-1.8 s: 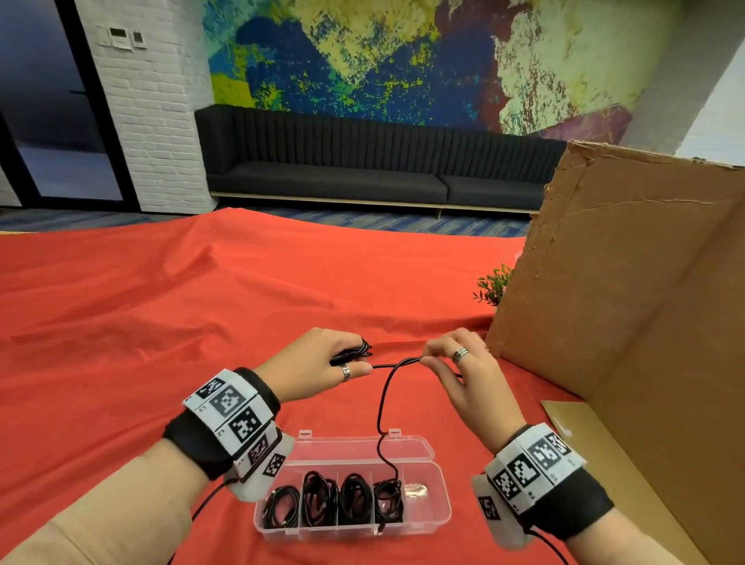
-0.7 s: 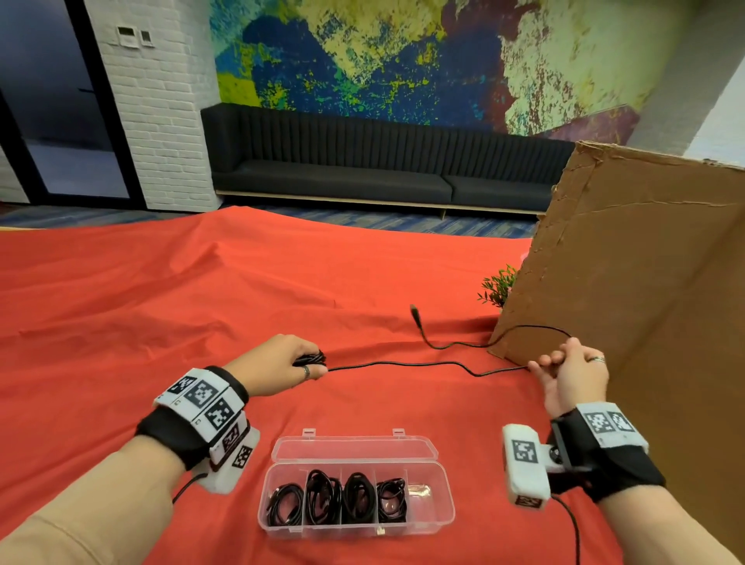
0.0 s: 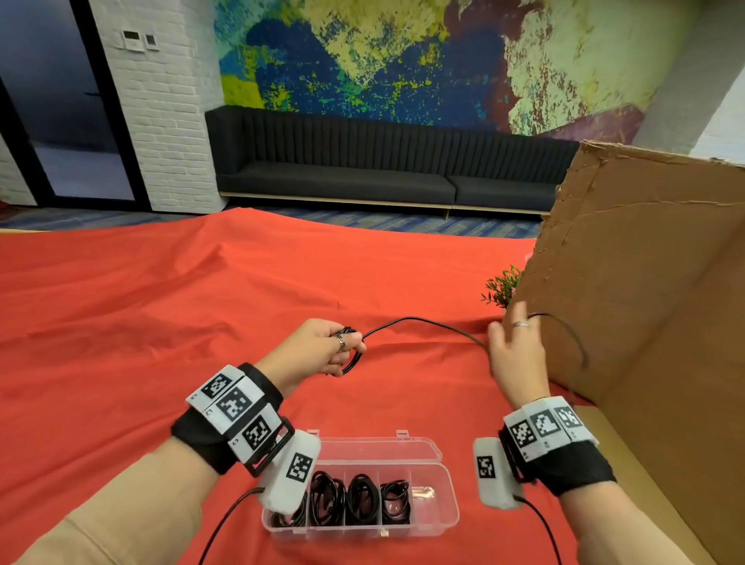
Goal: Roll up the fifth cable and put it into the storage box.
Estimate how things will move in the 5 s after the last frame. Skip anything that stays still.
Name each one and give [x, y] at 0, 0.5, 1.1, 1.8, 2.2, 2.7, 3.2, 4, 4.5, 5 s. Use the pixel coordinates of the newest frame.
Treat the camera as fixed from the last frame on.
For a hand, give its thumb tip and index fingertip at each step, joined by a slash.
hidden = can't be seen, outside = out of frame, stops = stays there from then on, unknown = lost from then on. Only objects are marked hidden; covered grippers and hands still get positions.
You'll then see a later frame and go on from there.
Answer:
black cable: [352, 348] [378, 355] [383, 364] [377, 325] [355, 319] [388, 334] [348, 316] [355, 339] [347, 331] [363, 370]
left hand: [358, 334]/[364, 351] [393, 343]/[400, 347] [394, 348]/[407, 366] [391, 316]/[407, 320] [370, 323]/[373, 330] [397, 333]/[409, 327] [337, 286]/[360, 297] [352, 307]/[353, 329] [349, 309]/[368, 317] [383, 353]/[379, 375]
right hand: [494, 326]/[515, 308] [416, 328]/[401, 322] [420, 317]/[426, 336] [383, 376]/[395, 384] [383, 371]/[401, 381] [390, 342]/[385, 355] [393, 359]/[386, 374] [400, 352]/[394, 354] [363, 389]/[378, 399] [370, 363]/[386, 370]

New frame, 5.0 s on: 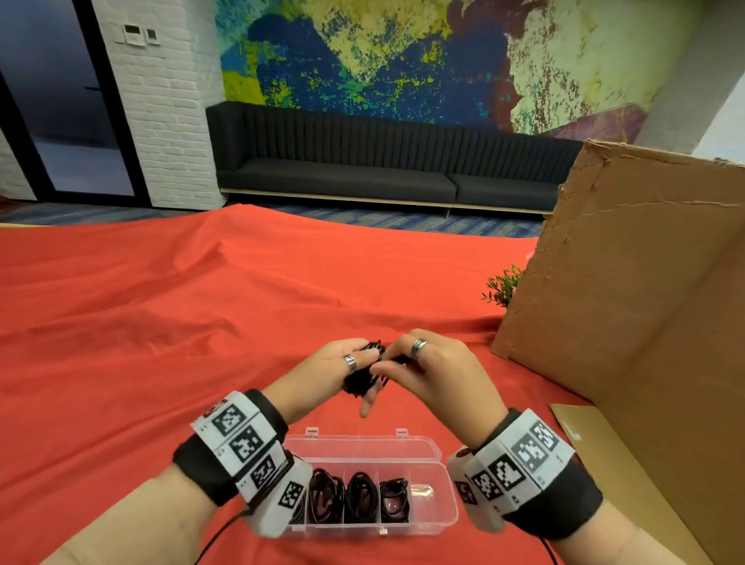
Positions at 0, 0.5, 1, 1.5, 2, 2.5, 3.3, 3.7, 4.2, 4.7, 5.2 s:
black cable: [364, 368] [378, 363] [362, 356] [359, 367] [363, 373] [402, 428] [437, 466] [425, 475] [426, 480] [430, 492] [435, 494]
left hand: [384, 351]/[380, 373] [378, 350]/[380, 344] [361, 340]/[373, 331] [359, 343]/[372, 338] [359, 353]/[375, 345] [392, 413]/[400, 407] [403, 490]/[416, 462] [407, 499]/[424, 497] [407, 521]/[416, 521] [402, 509]/[421, 486] [398, 517]/[429, 499]
right hand: [372, 361]/[387, 368] [387, 346]/[398, 355] [369, 346]/[366, 354] [366, 340]/[367, 352] [369, 354]/[380, 356] [403, 415]/[398, 410] [440, 455]/[435, 453] [431, 466]/[425, 468] [411, 547]/[428, 533] [435, 507]/[435, 501] [454, 509]/[461, 493]

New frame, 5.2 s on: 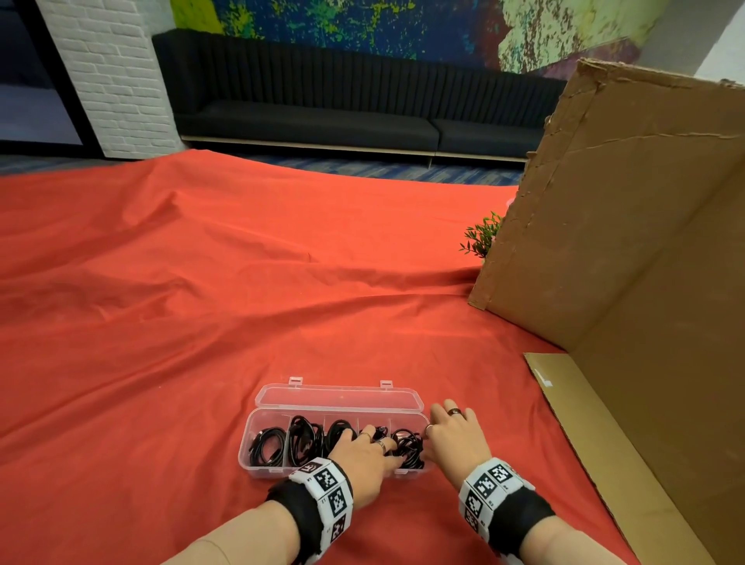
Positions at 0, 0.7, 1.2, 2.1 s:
left hand: [369, 471]/[401, 452] [374, 471]/[400, 454] [375, 471]/[401, 453] [351, 471]/[377, 461]
right hand: [426, 460]/[433, 444] [419, 440]/[421, 435] [416, 454]/[415, 434] [407, 446]/[397, 414]

